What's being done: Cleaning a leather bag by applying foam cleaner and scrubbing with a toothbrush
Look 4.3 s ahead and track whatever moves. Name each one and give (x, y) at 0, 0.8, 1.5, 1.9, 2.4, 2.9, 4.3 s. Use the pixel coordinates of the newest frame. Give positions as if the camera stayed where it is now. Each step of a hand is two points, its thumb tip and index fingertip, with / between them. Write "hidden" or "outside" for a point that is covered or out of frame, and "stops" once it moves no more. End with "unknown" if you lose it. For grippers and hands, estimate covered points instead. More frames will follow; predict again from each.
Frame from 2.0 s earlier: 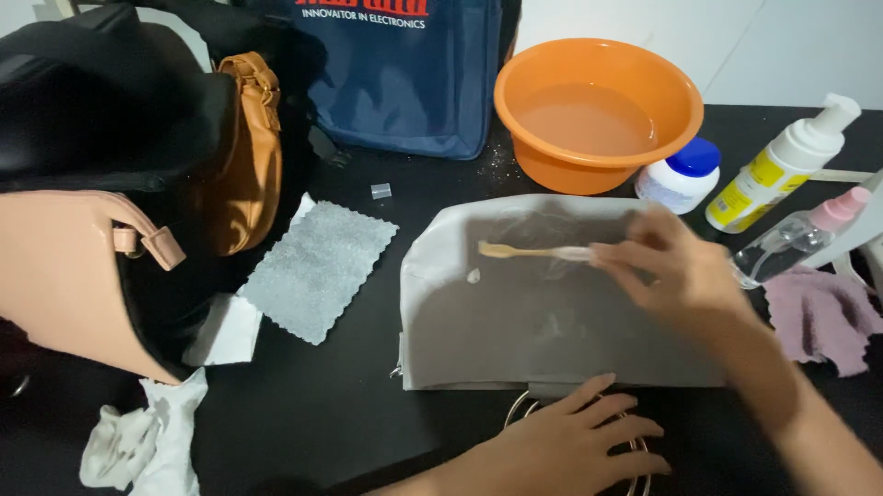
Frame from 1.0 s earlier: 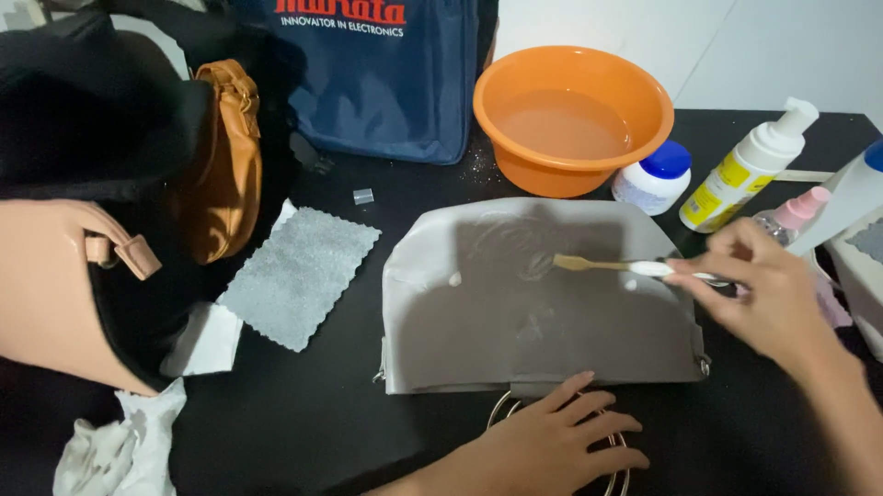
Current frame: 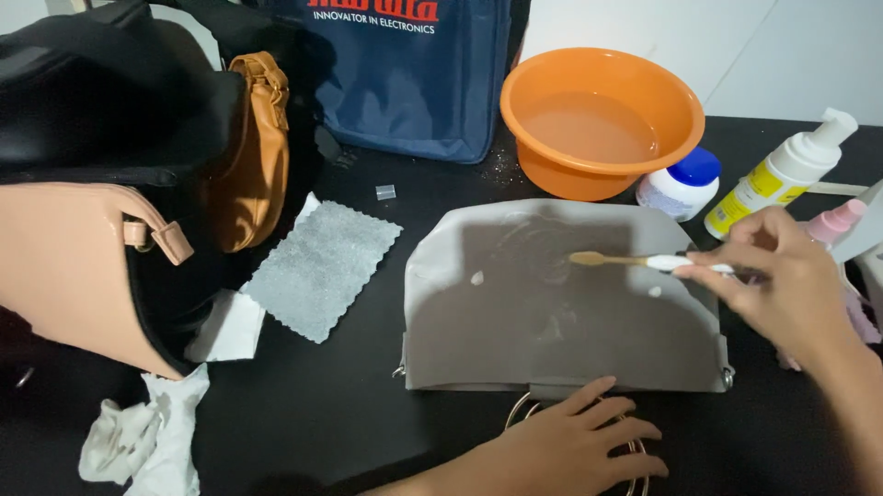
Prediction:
yellow and white toothbrush: (651, 262) (552, 287) (525, 273) (520, 290) (542, 324) (723, 264) (669, 302)
left hand: (629, 485)/(665, 466) (627, 488)/(665, 467) outside/(668, 468) outside/(665, 465) stops
right hand: (681, 280)/(687, 256) (582, 289)/(587, 274) (554, 283)/(566, 276) (550, 280)/(580, 280) (595, 314)/(596, 290) (757, 283)/(760, 278) (719, 313)/(716, 298)

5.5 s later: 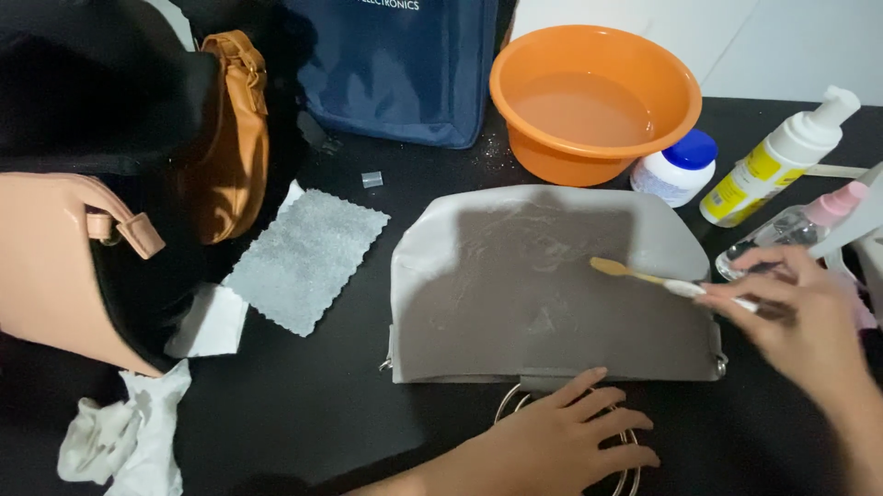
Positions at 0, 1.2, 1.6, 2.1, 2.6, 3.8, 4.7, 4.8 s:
yellow and white toothbrush: (669, 284) (692, 263) (690, 263) (689, 263) (701, 257) (664, 292) (651, 296) (659, 299)
right hand: (724, 301)/(725, 280) (727, 282)/(740, 269) (725, 283)/(736, 268) (723, 282)/(734, 271) (734, 276)/(747, 262) (707, 308)/(709, 296) (694, 308)/(697, 299) (703, 319)/(709, 297)

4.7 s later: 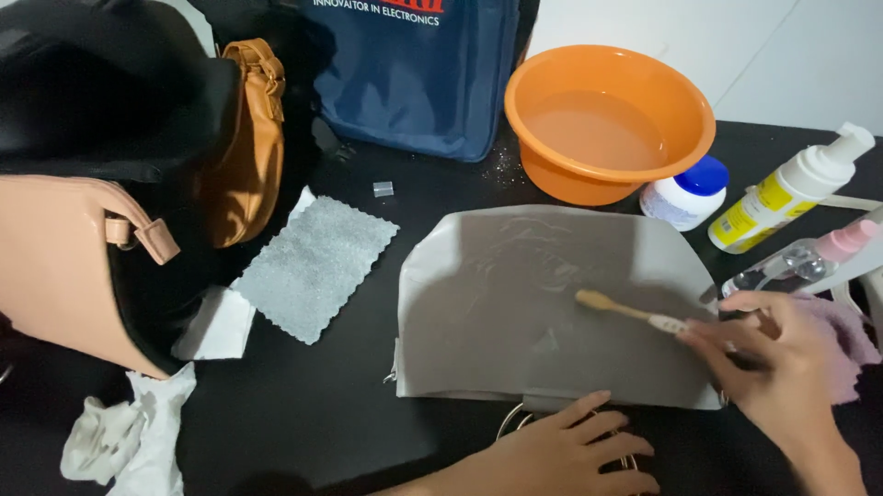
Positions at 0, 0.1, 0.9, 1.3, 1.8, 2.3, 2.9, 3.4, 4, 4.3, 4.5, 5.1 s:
yellow and white toothbrush: (654, 320) (662, 322) (615, 295) (590, 305) (556, 284) (570, 237) (530, 260) (531, 251) (521, 277) (510, 290) (498, 332) (494, 299)
right hand: (697, 334)/(700, 325) (706, 345)/(712, 323) (659, 318)/(656, 306) (636, 311)/(640, 306) (602, 295)/(598, 284) (607, 248)/(607, 237) (572, 264)/(575, 252) (568, 262)/(571, 249) (550, 288)/(549, 276) (540, 300)/(540, 290) (539, 324)/(538, 325) (530, 310)/(525, 301)

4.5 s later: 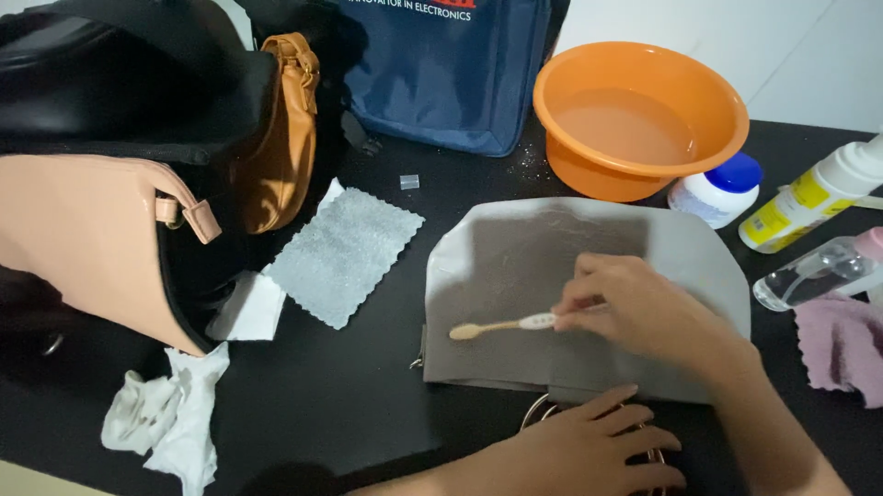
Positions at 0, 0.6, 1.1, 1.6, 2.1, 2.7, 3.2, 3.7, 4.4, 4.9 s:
yellow and white toothbrush: (524, 324) (521, 291) (521, 298) (519, 333) (505, 299) (512, 285) (533, 272) (513, 281) (531, 244) (528, 287)
right hand: (566, 317)/(565, 319) (558, 303)/(553, 294) (559, 308)/(553, 303) (554, 322)/(544, 319) (548, 309)/(542, 299) (556, 299)/(540, 281) (579, 281)/(564, 265) (553, 281)/(551, 271) (564, 257)/(572, 242) (564, 289)/(565, 284)

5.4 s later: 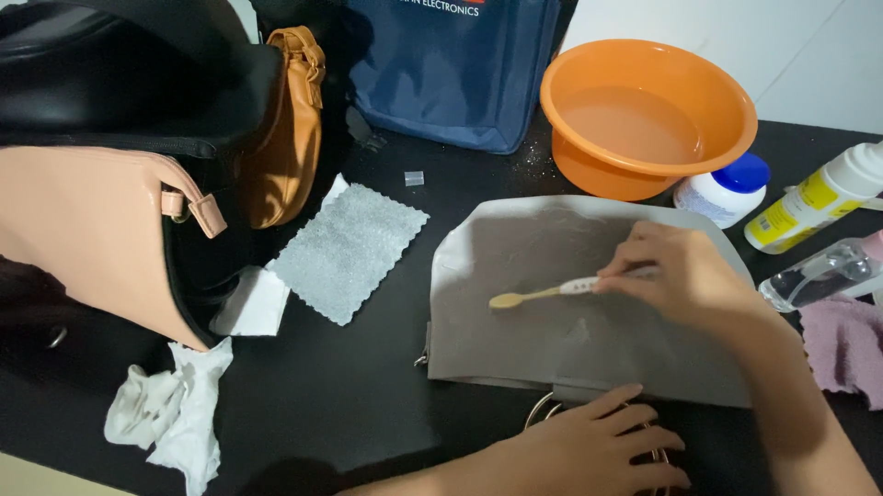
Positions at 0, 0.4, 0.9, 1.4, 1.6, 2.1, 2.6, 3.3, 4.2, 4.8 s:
yellow and white toothbrush: (564, 288) (597, 228) (607, 304) (607, 226) (589, 238) (551, 250) (655, 261) (568, 270) (631, 270) (720, 296)
left hand: outside/(683, 483) outside/(685, 481) outside/(684, 482) outside/(685, 482) outside/(685, 484) outside/(673, 481) outside/(686, 484) (632, 492)/(657, 480) outside/(684, 480) outside/(688, 481)
right hand: (600, 292)/(606, 283) (634, 239)/(644, 227) (651, 299)/(648, 296) (650, 244)/(656, 233) (628, 266)/(608, 242) (567, 295)/(552, 254) (662, 318)/(653, 264) (588, 320)/(574, 274) (638, 323)/(628, 275) (734, 350)/(724, 306)

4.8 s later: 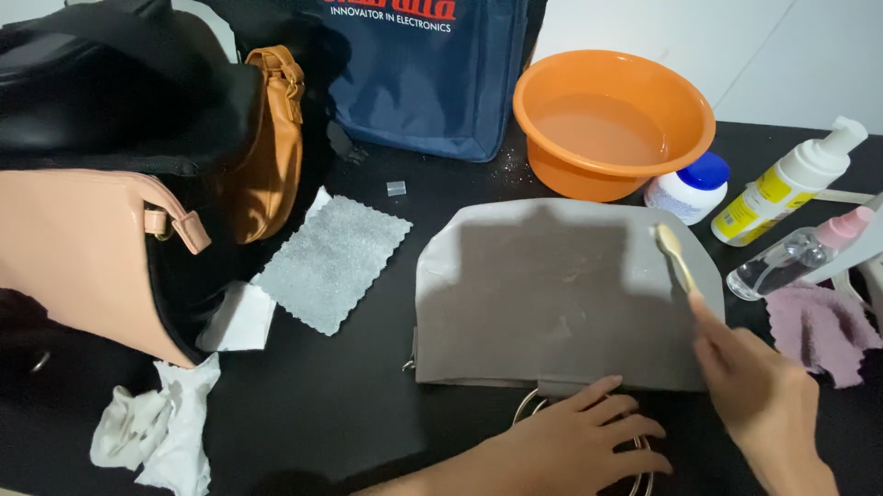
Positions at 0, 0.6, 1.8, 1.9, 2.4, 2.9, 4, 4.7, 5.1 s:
yellow and white toothbrush: (691, 288) (607, 282) (580, 306) (621, 248) (609, 235) (593, 233) (563, 234) (537, 300) (617, 260)
right hand: (707, 339)/(695, 297) (641, 321)/(611, 289) (623, 298)/(620, 289) (648, 269)/(651, 253) (644, 262)/(642, 251) (620, 258)/(624, 248) (594, 259)/(593, 249) (581, 315)/(570, 303) (648, 286)/(655, 285)

